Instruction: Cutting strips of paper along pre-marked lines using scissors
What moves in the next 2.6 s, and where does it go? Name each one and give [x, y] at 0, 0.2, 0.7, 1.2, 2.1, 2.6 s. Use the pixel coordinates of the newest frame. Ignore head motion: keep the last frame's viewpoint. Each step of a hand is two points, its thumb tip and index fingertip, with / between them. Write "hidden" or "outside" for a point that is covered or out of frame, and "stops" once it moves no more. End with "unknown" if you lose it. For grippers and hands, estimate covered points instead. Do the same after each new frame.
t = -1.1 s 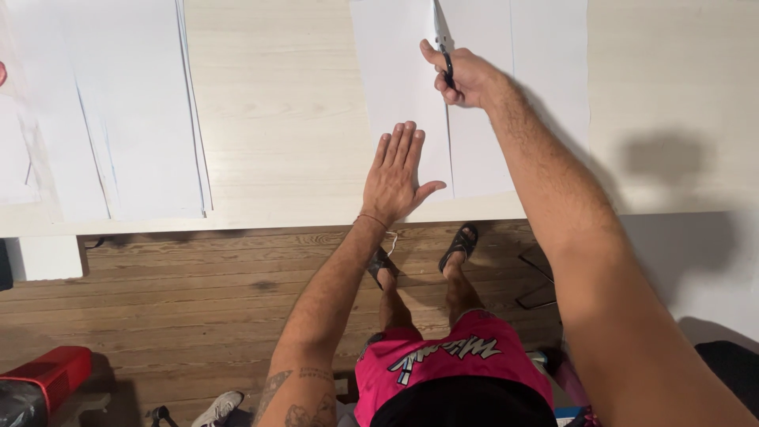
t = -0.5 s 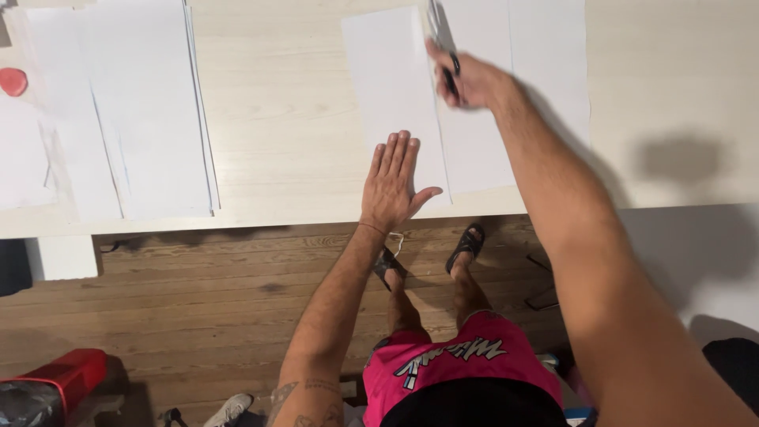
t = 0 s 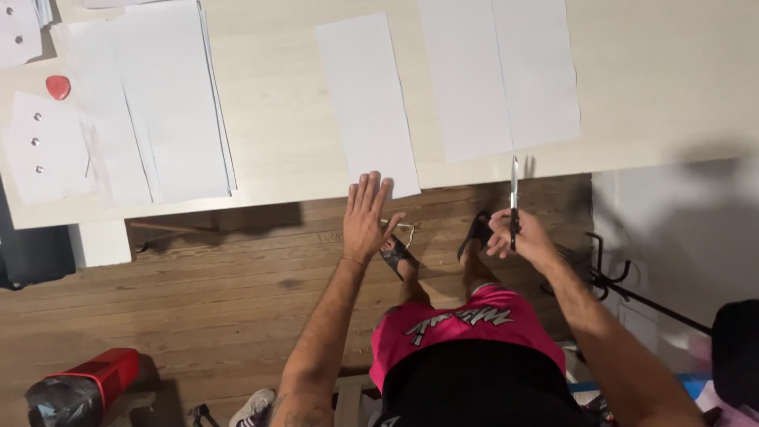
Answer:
black-handled scissors: [514, 204] [492, 227] [526, 238] [554, 244] [563, 248] [544, 155]
white paper strip: [369, 107] [374, 115] [329, 128] [316, 98] [370, 104] hidden
left hand: [407, 213]/[389, 178] [378, 201]/[385, 189] [266, 87]/[264, 82] [220, 90]/[238, 83] [310, 99]/[317, 90] unknown
right hand: [489, 224]/[493, 218] [471, 248]/[472, 245] [499, 253]/[500, 252] [528, 255]/[525, 251] [537, 258]/[533, 260] [520, 176]/[521, 177]

